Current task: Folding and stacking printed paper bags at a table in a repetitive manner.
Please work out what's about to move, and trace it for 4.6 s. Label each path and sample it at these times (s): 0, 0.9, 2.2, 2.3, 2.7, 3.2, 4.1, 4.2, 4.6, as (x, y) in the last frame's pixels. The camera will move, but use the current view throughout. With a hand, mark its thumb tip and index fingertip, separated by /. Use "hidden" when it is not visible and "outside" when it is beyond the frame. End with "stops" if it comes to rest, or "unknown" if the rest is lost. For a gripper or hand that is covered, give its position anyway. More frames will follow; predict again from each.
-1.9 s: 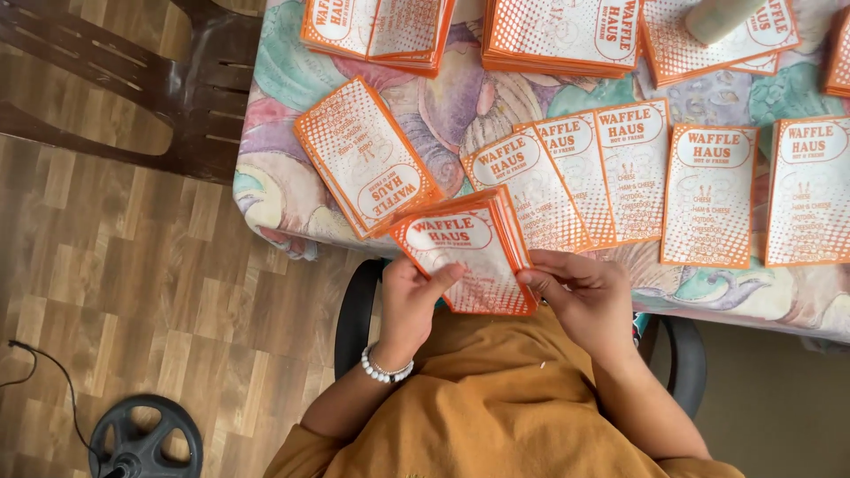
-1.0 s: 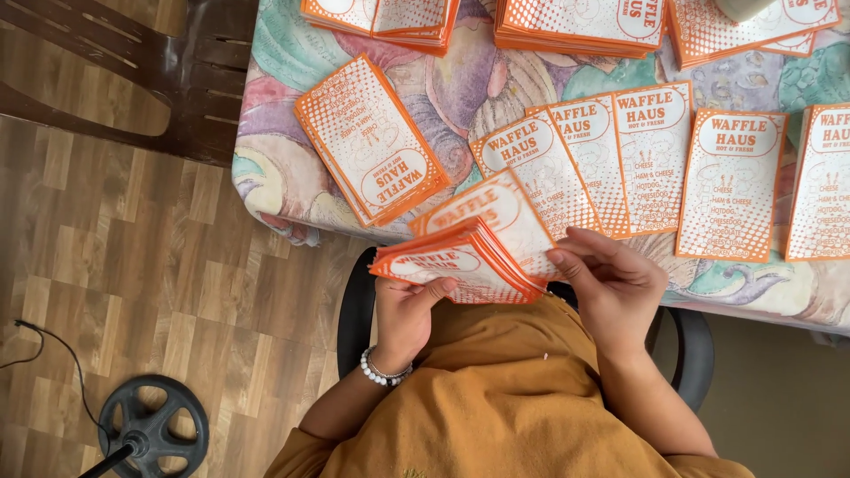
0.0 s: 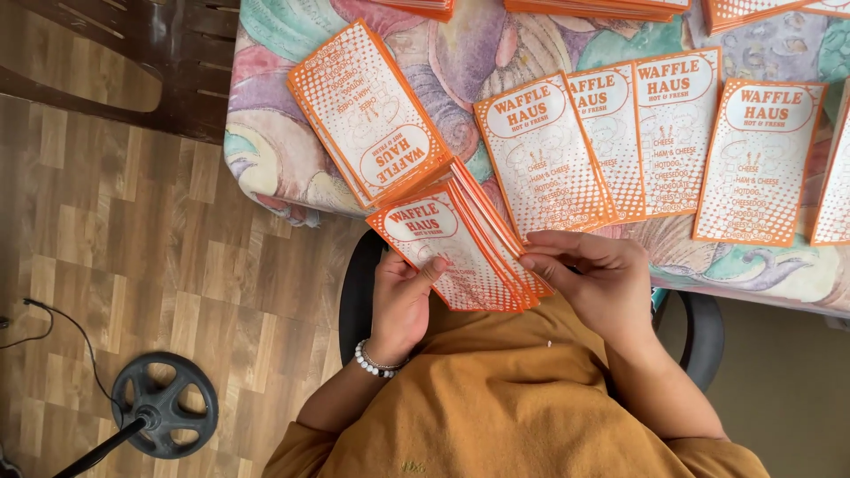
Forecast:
bundle of orange-and-white paper bags: (454, 244) (389, 308) (435, 241) (430, 235) (443, 240) (446, 234) (442, 311) (422, 289) (437, 251)
Waffle Haus paper bag: hidden (575, 184) (519, 171) (519, 171) (519, 171) (519, 171) hidden hidden hidden
Waffle Haus paper bag: hidden hidden hidden hidden hidden hidden (647, 110) (651, 120) (582, 142)
left hand: (445, 255)/(435, 235) (387, 241)/(398, 238) (415, 255)/(411, 215) (409, 254)/(406, 216) (432, 243)/(413, 209) (433, 239)/(414, 219) (339, 312)/(401, 285) (368, 285)/(394, 270) (420, 264)/(403, 220)
right hand: (528, 263)/(535, 238) (658, 165)/(656, 167) (620, 169)/(653, 128) (615, 156)/(652, 116) (533, 257)/(524, 229) (547, 256)/(547, 230) (623, 178)/(641, 163) (633, 182)/(633, 175) (621, 199)/(639, 158)

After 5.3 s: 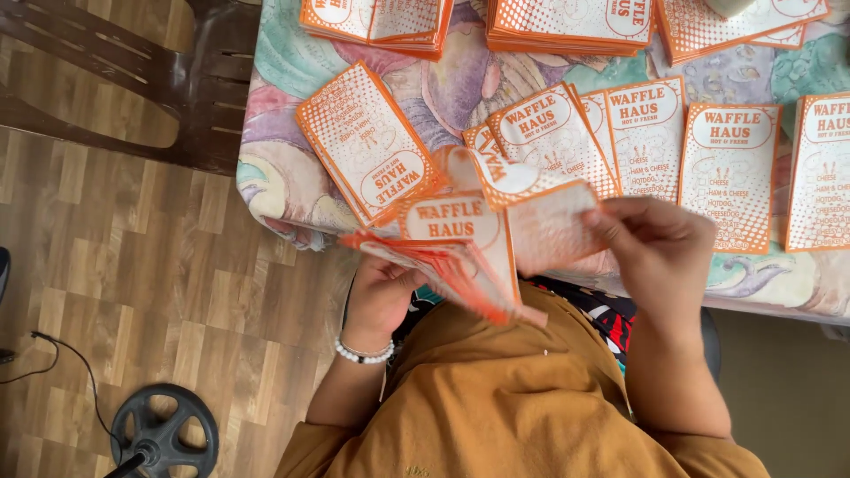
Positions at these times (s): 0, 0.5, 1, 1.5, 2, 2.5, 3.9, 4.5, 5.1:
bundle of orange-and-white paper bags: (449, 263) (409, 277) (451, 244) (413, 270) (439, 235) (453, 307) (448, 223) (483, 308) (533, 346)
Waffle Haus paper bag: (538, 219) (583, 141) (484, 195) (484, 195) hidden hidden hidden hidden hidden
Waffle Haus paper bag: hidden hidden hidden (560, 145) (526, 166) (526, 166) hidden hidden hidden
Waffle Haus paper bag: hidden hidden hidden hidden hidden (682, 100) (536, 160) stops
Waffle Haus paper bag: hidden hidden hidden hidden hidden hidden (514, 171) (552, 160) (582, 135)
left hand: (426, 274)/(420, 239) (400, 278)/(396, 271) (433, 256)/(423, 227) (376, 266)/(397, 256) (429, 242)/(410, 210) (396, 305)/(414, 296) (438, 240)/(414, 203) (412, 323)/(430, 286) (468, 344)/(475, 344)
right hand: (587, 216)/(600, 210) (658, 152)/(661, 140) (524, 264)/(530, 238) (591, 169)/(631, 131) (510, 247)/(523, 215) (632, 161)/(692, 115) (545, 229)/(572, 216) (596, 203)/(595, 209) (626, 172)/(619, 176)

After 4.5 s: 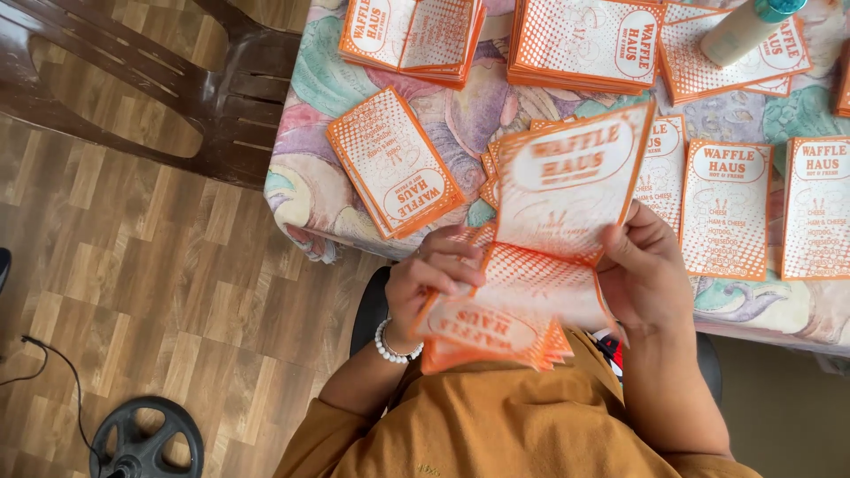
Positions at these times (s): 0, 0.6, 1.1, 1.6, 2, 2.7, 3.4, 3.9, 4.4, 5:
bundle of orange-and-white paper bags: (505, 316) (553, 353) (559, 359) (467, 250) (468, 269) (469, 246) (458, 229) (431, 287) (429, 293) (460, 274)
Waffle Haus paper bag: (571, 183) (596, 164) (665, 132) (570, 175) (570, 175) hidden hidden hidden hidden hidden
left hand: (438, 327)/(453, 294) (492, 349)/(497, 350) (483, 354)/(492, 355) (459, 259)/(441, 231) (465, 276)/(459, 257) (461, 251)/(447, 217) (453, 236)/(442, 210) (419, 279)/(413, 267) (419, 284)/(414, 273) (449, 273)/(439, 245)
right hand: (610, 225)/(608, 231) (637, 199)/(629, 203) (672, 181)/(670, 168) (553, 252)/(560, 208) (519, 268)/(515, 193) (561, 231)/(588, 177) (549, 220)/(566, 182) (508, 303)/(523, 269) (620, 205)/(647, 169) (549, 278)/(560, 233)

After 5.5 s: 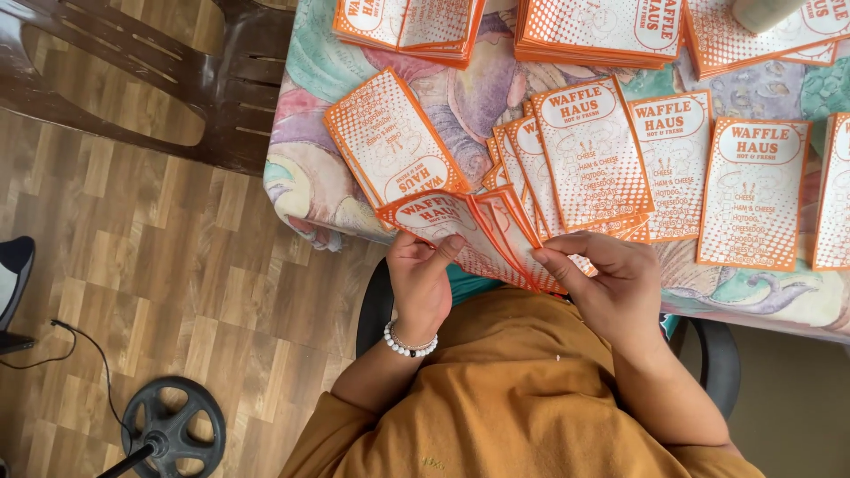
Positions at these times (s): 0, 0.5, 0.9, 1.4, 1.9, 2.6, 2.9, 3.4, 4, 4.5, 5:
bundle of orange-and-white paper bags: (475, 239) (481, 247) (463, 225) (516, 269) (562, 220) (543, 207) (536, 207) (530, 208) (536, 208) (538, 215) (544, 214)
left hand: (461, 238)/(441, 216) (467, 217)/(446, 208) (455, 216)/(436, 183) (500, 267)/(497, 231) (557, 223)/(546, 202) (575, 270)/(544, 204) (571, 272)/(535, 191) (577, 277)/(525, 193) (564, 292)/(527, 201) (541, 298)/(528, 209) (541, 295)/(540, 215)
right hand: (541, 251)/(542, 254) (530, 283)/(526, 285) (549, 267)/(553, 248) (563, 373)/(565, 305) (570, 329)/(583, 288) (559, 318)/(562, 285) (563, 317)/(559, 296) (565, 314)/(558, 302) (563, 290)/(561, 296) (561, 296)/(551, 301) (552, 304)/(549, 294)

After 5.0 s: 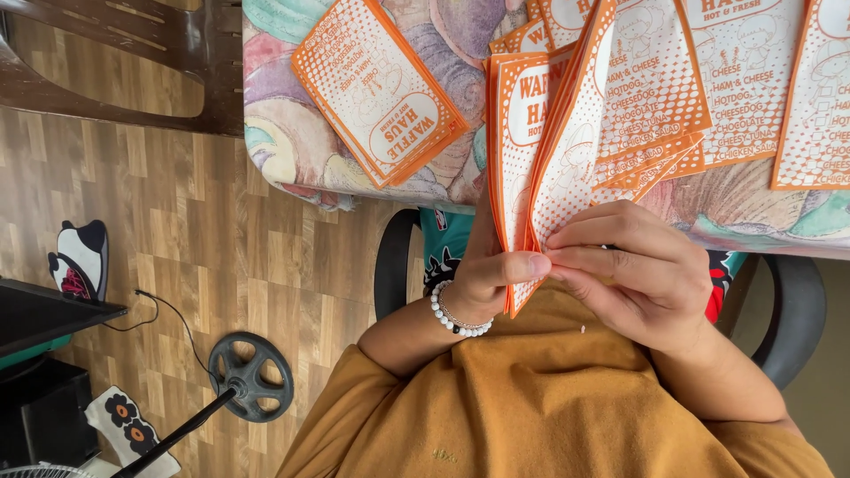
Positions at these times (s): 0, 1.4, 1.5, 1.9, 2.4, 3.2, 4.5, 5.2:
bundle of orange-and-white paper bags: (545, 157) (528, 123) (518, 124) (513, 115) (543, 145) (459, 146) (413, 179) (432, 182)
Waffle Haus paper bag: hidden hidden hidden hidden hidden (748, 22) (524, 91) (524, 91)
Waffle Haus paper bag: hidden hidden hidden hidden hidden hidden outside (708, 42)
left hand: (545, 258)/(544, 157) (481, 151)/(501, 136) (487, 143)/(489, 137) (490, 149)/(435, 139) (513, 177)/(499, 142) (445, 180)/(439, 156) (400, 187)/(386, 154) (408, 176)/(394, 139)
right hand: (556, 271)/(553, 259) (618, 226)/(653, 190) (591, 257)/(621, 198) (591, 167)/(616, 167) (605, 169)/(634, 171) (766, 97)/(774, 153) outside (757, 49)/(760, 73)

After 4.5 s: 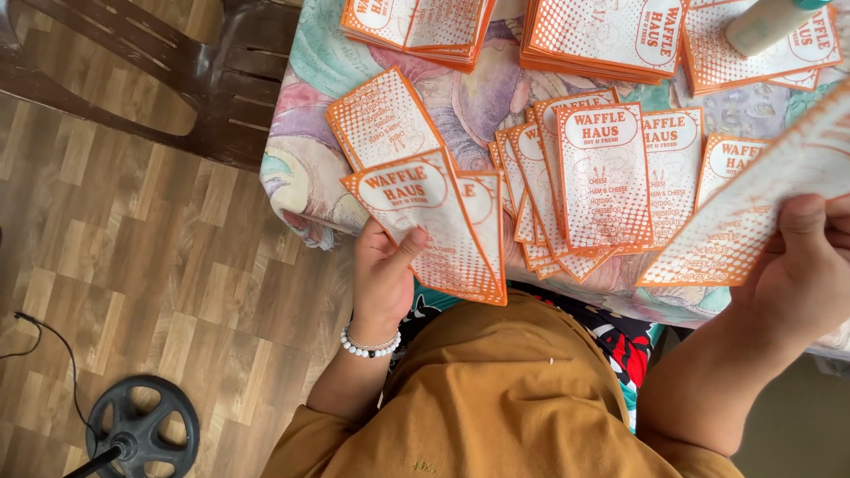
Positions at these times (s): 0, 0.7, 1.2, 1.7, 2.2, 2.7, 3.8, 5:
bundle of orange-and-white paper bags: (436, 226) (452, 230) (456, 231) (503, 249) (486, 221) (473, 209) (535, 210) (831, 147)
Waffle Haus paper bag: (757, 199) (652, 166) (643, 165) (613, 174) (613, 174) hidden hidden hidden
Waffle Haus paper bag: hidden hidden hidden hidden (615, 264) (623, 186) (632, 180) (632, 180)
left hand: (426, 230)/(413, 202) (436, 221)/(424, 190) (440, 228)/(435, 204) (487, 248)/(457, 258) (458, 222)/(461, 210) (445, 214)/(448, 207) (499, 218)/(475, 217) (550, 172)/(542, 142)
right hand: (787, 194)/(793, 220) (683, 177)/(685, 193) (673, 179)/(678, 189) (520, 264)/(561, 242) (644, 260)/(631, 251) (662, 183)/(676, 182) (586, 240)/(599, 239) outside/(839, 230)

